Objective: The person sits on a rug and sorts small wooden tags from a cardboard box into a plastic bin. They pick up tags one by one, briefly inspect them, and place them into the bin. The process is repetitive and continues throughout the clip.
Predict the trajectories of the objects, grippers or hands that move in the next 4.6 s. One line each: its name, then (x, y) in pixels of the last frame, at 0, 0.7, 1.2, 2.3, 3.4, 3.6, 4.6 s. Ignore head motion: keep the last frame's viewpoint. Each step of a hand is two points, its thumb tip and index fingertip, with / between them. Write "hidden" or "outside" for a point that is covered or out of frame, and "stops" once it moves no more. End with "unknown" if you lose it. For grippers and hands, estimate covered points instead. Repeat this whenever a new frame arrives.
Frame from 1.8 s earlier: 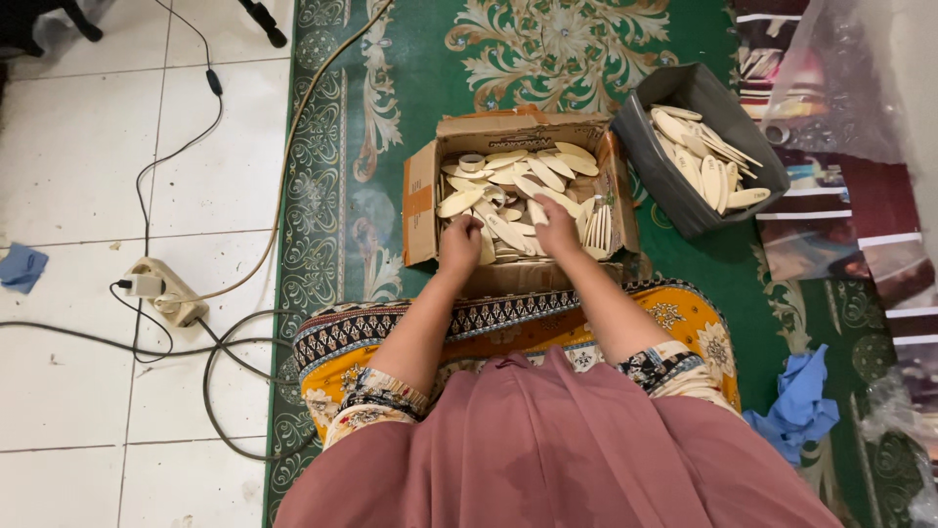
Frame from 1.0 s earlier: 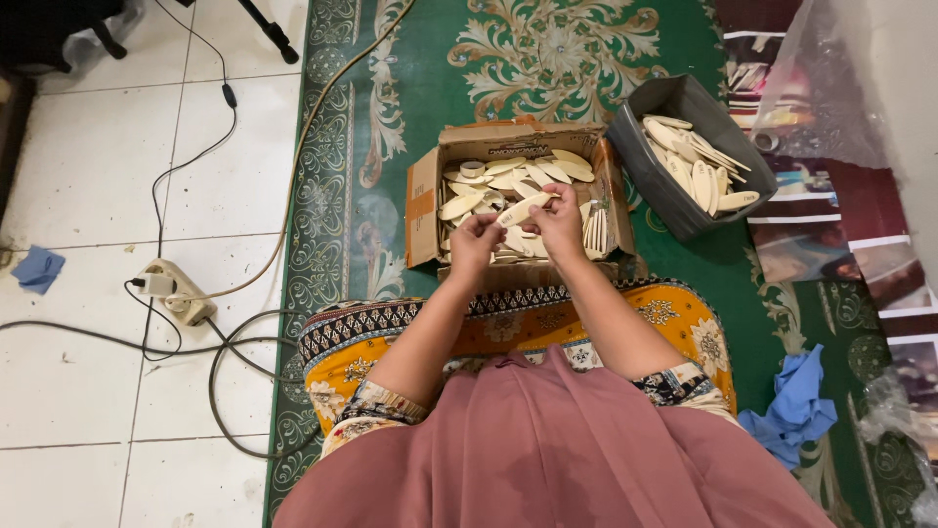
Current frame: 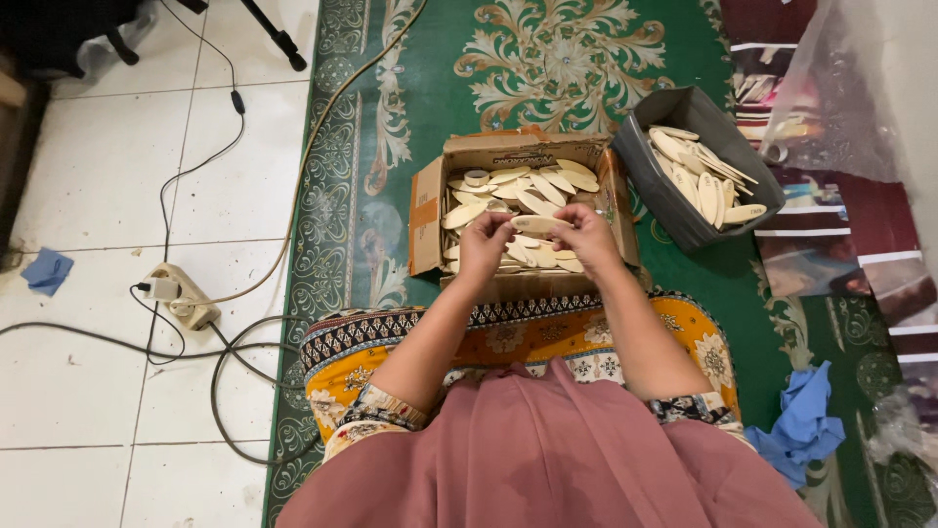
oval wooden tag: (541, 224) (699, 194) hidden hidden hidden hidden hidden
oval wooden tag: hidden hidden (488, 224) (525, 227) (530, 192) (534, 194) (697, 198)
left hand: (509, 224)/(511, 217) (502, 247)/(513, 237) (501, 248)/(503, 247) (510, 233)/(510, 223) (501, 196)/(499, 189) (501, 195)/(502, 190) (527, 257)/(533, 256)
right hand: (552, 226)/(558, 212) (707, 200)/(712, 193) (688, 203)/(690, 195) (544, 220)/(538, 206) (566, 190)/(560, 176) (569, 191)/(564, 176) (712, 213)/(722, 199)

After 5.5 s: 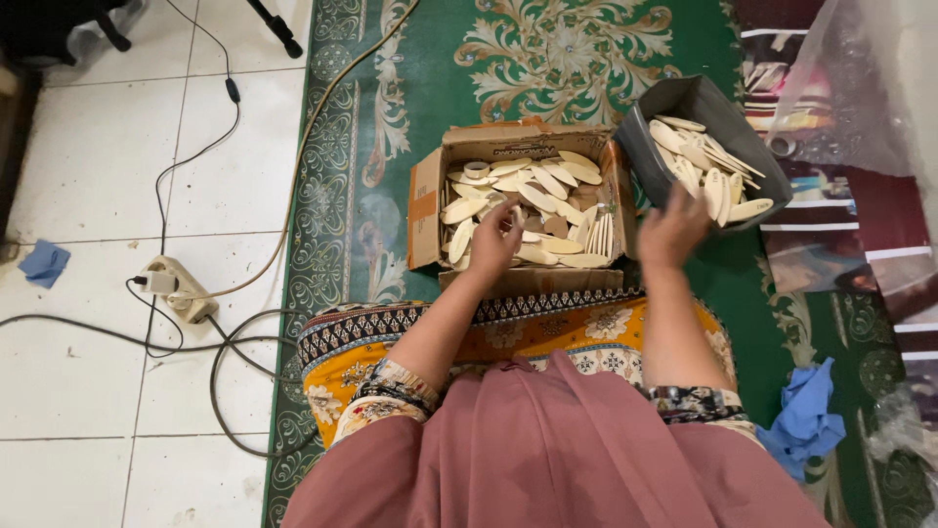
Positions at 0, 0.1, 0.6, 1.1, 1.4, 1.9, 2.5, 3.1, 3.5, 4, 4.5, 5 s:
oval wooden tag: (516, 216) (518, 222) (527, 216) (538, 202) (537, 200) (539, 203) (676, 177) (700, 182) hidden hidden hidden hidden
stack of wooden tags: (601, 235) (601, 235) (601, 235) (601, 235) (601, 235) (601, 235) (601, 235) (601, 235) (603, 232) (606, 228) (609, 225) (544, 207)
left hand: (523, 223)/(519, 203) (522, 220)/(515, 200) (508, 208)/(505, 207) (505, 205)/(509, 205) (504, 205)/(506, 204) (505, 206)/(507, 205) (534, 244)/(538, 239) (587, 244)/(589, 236) (603, 231)/(596, 221) (610, 237)/(603, 223) (606, 240)/(604, 216) (539, 217)/(525, 196)
right hand: (651, 212)/(677, 183) (615, 208)/(629, 181) (550, 225)/(548, 211) (573, 200)/(569, 189) (574, 198)/(569, 187) (574, 200)/(568, 188) (697, 196)/(704, 181) (705, 201)/(706, 189) (680, 208)/(690, 195) (677, 209)/(692, 193) (665, 204)/(689, 178) (549, 226)/(551, 202)

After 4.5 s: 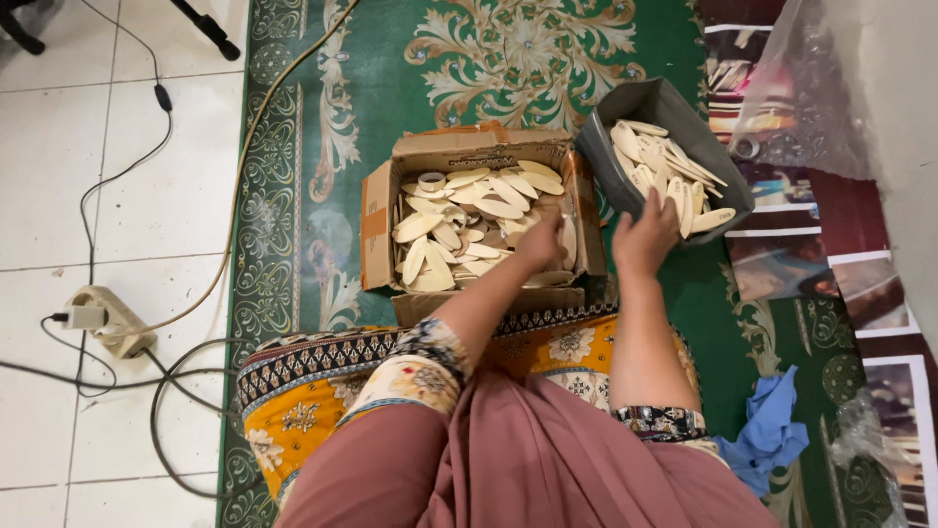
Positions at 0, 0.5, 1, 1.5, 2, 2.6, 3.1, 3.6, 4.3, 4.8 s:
stack of wooden tags: (567, 242) (498, 226) (473, 259) hidden hidden hidden hidden hidden hidden hidden
oval wooden tag: hidden hidden hidden (477, 259) (481, 246) (483, 215) (475, 205) (534, 188) (662, 195) hidden
left hand: (566, 255)/(564, 229) (495, 233)/(480, 211) (450, 269)/(460, 247) (453, 262)/(459, 252) (459, 254)/(465, 246) (447, 227)/(444, 209) (443, 217)/(441, 201) (453, 224)/(453, 209) (448, 262)/(448, 248) (453, 257)/(456, 241)
right hand: (625, 217)/(648, 191) (506, 244)/(507, 218) (510, 264)/(493, 253) (495, 264)/(490, 249) (504, 242)/(502, 234) (519, 211)/(511, 197) (515, 205)/(510, 192) (566, 195)/(566, 182) (671, 217)/(670, 211) (505, 245)/(497, 225)

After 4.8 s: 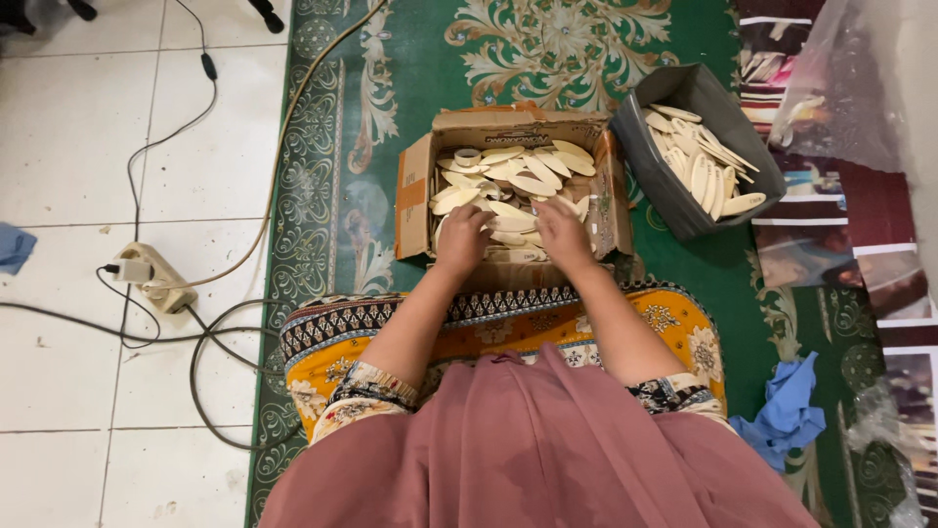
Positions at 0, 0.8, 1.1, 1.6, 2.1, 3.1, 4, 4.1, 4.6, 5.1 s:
oval wooden tag: (511, 224) (525, 182) (524, 183) (528, 182) (604, 155) hidden hidden hidden hidden hidden
oval wooden tag: hidden hidden hidden hidden hidden (496, 216) (507, 209) (511, 207) (522, 200) (522, 201)
left hand: (489, 234)/(493, 218) (501, 197)/(501, 171) (499, 196)/(497, 169) (503, 196)/(503, 169) (494, 214)/(498, 198) (485, 230)/(488, 223) (498, 210)/(493, 205) stops
right hand: (543, 223)/(537, 203) (565, 181)/(561, 170) (564, 180)/(559, 167) (566, 182)/(561, 170) (629, 175)/(636, 163) (639, 199)/(654, 174) (527, 226)/(527, 207) (533, 222)/(531, 204) (551, 201)/(554, 189) (552, 200)/(554, 188)

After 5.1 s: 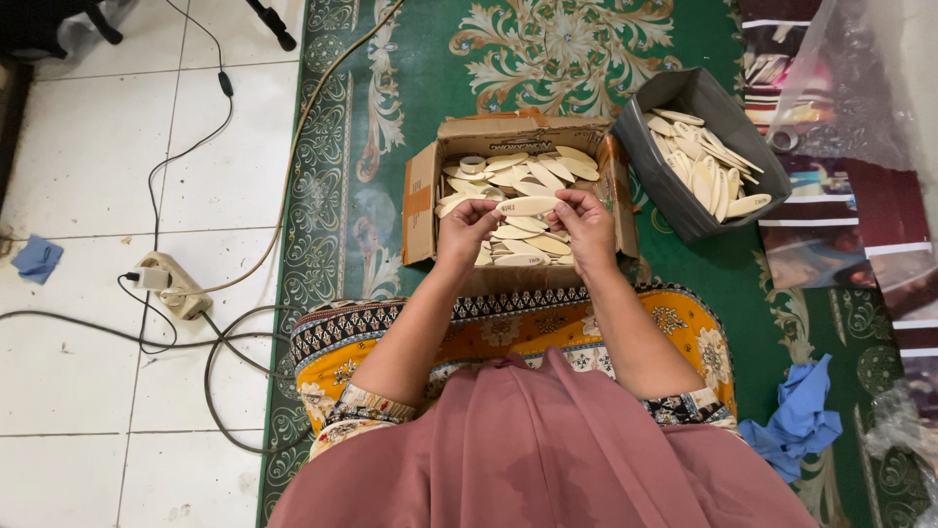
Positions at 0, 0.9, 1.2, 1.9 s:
oval wooden tag: (528, 205) (701, 186) hidden hidden
left hand: (499, 213)/(496, 203) (521, 259)/(524, 259) (521, 256)/(520, 252) (507, 217)/(500, 216)
right hand: (557, 204)/(559, 192) (696, 204)/(702, 195) (668, 210)/(697, 183) (540, 220)/(541, 202)

